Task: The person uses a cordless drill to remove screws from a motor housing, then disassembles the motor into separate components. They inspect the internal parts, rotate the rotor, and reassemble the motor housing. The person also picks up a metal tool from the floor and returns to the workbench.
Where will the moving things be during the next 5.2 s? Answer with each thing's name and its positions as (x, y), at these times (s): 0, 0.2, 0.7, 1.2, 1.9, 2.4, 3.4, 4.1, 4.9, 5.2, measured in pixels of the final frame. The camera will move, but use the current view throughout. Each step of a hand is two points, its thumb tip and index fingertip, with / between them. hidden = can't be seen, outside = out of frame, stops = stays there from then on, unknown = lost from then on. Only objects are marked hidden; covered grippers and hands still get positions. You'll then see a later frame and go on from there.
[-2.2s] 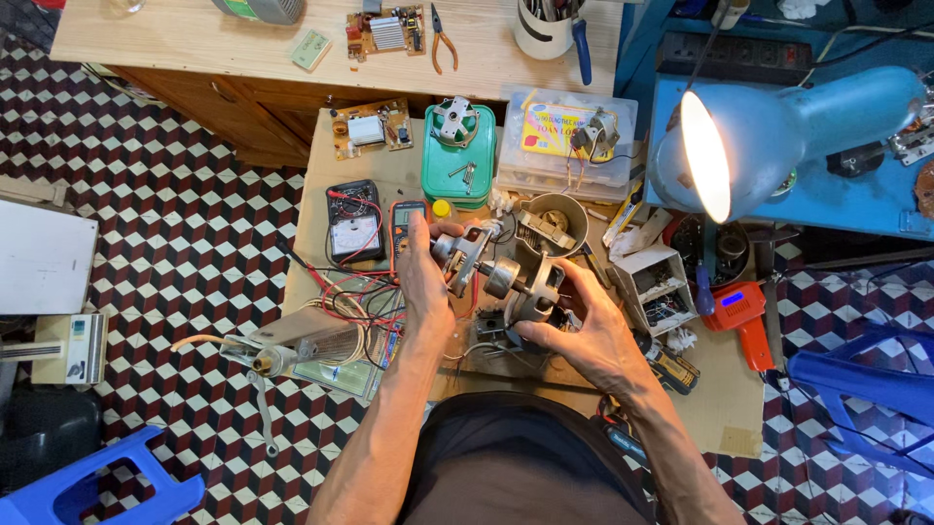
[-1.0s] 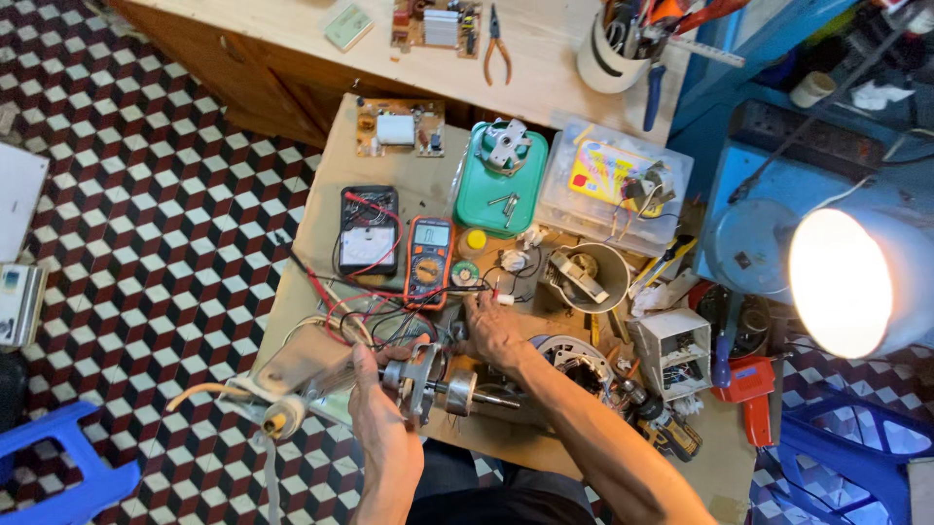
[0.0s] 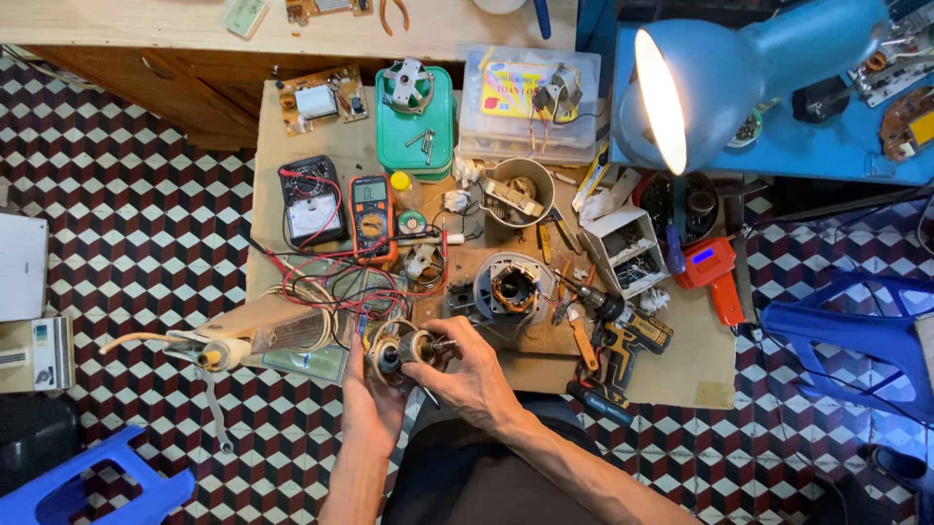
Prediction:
motor rotor with steel shaft: (419, 349) (418, 354) (441, 338) (473, 338) (489, 359) (571, 426) (533, 440) (652, 505) outside outside
silver motor end cap with long bolts: (387, 354) (390, 362) (379, 353) (357, 365) (367, 360) (375, 330) (401, 268) (459, 337) hidden hidden
left hand: (356, 347)/(384, 336) (371, 376)/(382, 350) (382, 350)/(390, 334) (387, 337)/(397, 324) (391, 342)/(399, 328) (367, 309)/(384, 316) (384, 271)/(392, 269) (638, 510)/(651, 464) outside outside
right hand: (412, 371)/(426, 328) (412, 370)/(423, 342) (439, 353)/(448, 323) (469, 359)/(487, 325) (484, 377)/(502, 342) (587, 437)/(578, 419) (551, 452)/(538, 438) outside/(661, 502) outside outside

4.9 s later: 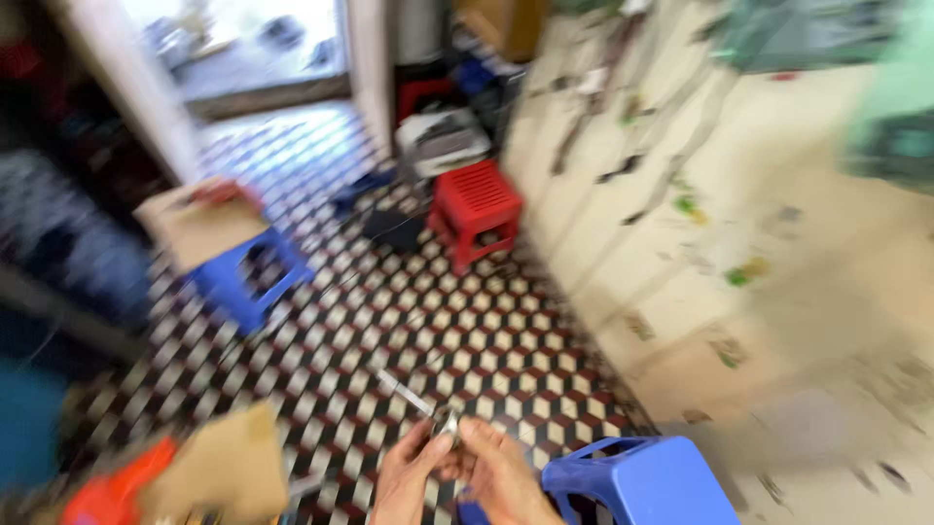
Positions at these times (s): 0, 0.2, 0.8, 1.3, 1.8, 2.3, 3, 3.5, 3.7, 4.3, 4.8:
motor rotor with steel shaft: (444, 423) (480, 419) (534, 405) (550, 374) (482, 326) (476, 306) (485, 253) (509, 268) (522, 277) (530, 281) (539, 290)
metal puller tool with brass collar: hidden hidden (545, 234) (545, 234) (545, 234) (545, 234) (545, 234) (545, 234) (545, 234) (552, 251) (563, 243)
left hand: (442, 440)/(445, 425) (476, 426)/(481, 409) (561, 391)/(555, 387) (552, 370)/(555, 374) (489, 323)/(483, 331) (479, 299)/(471, 310) (493, 246)/(483, 253) (506, 260)/(512, 271) (519, 269)/(519, 277) (533, 273)/(525, 282) (544, 282)/(534, 290)
right hand: (470, 424)/(450, 432) (496, 424)/(479, 424) unknown

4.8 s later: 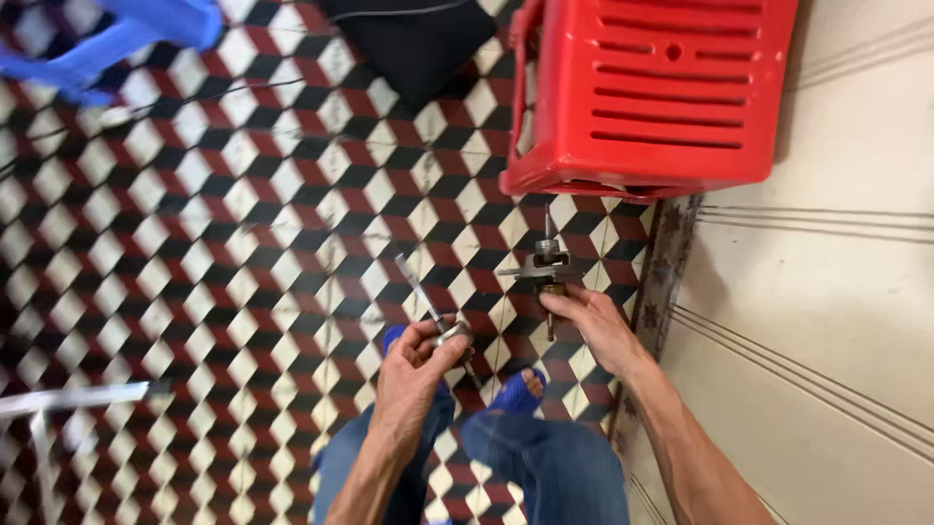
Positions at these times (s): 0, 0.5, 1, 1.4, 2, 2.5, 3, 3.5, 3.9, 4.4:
motor rotor with steel shaft: (454, 337) (212, 502) outside outside outside outside outside outside outside outside
metal puller tool with brass collar: (546, 268) outside outside outside outside outside outside outside outside outside
left hand: (463, 337)/(455, 318) outside/(218, 469) outside outside outside outside outside outside outside outside
right hand: (553, 297)/(543, 294) (313, 444)/(298, 441) outside outside outside outside outside outside outside outside

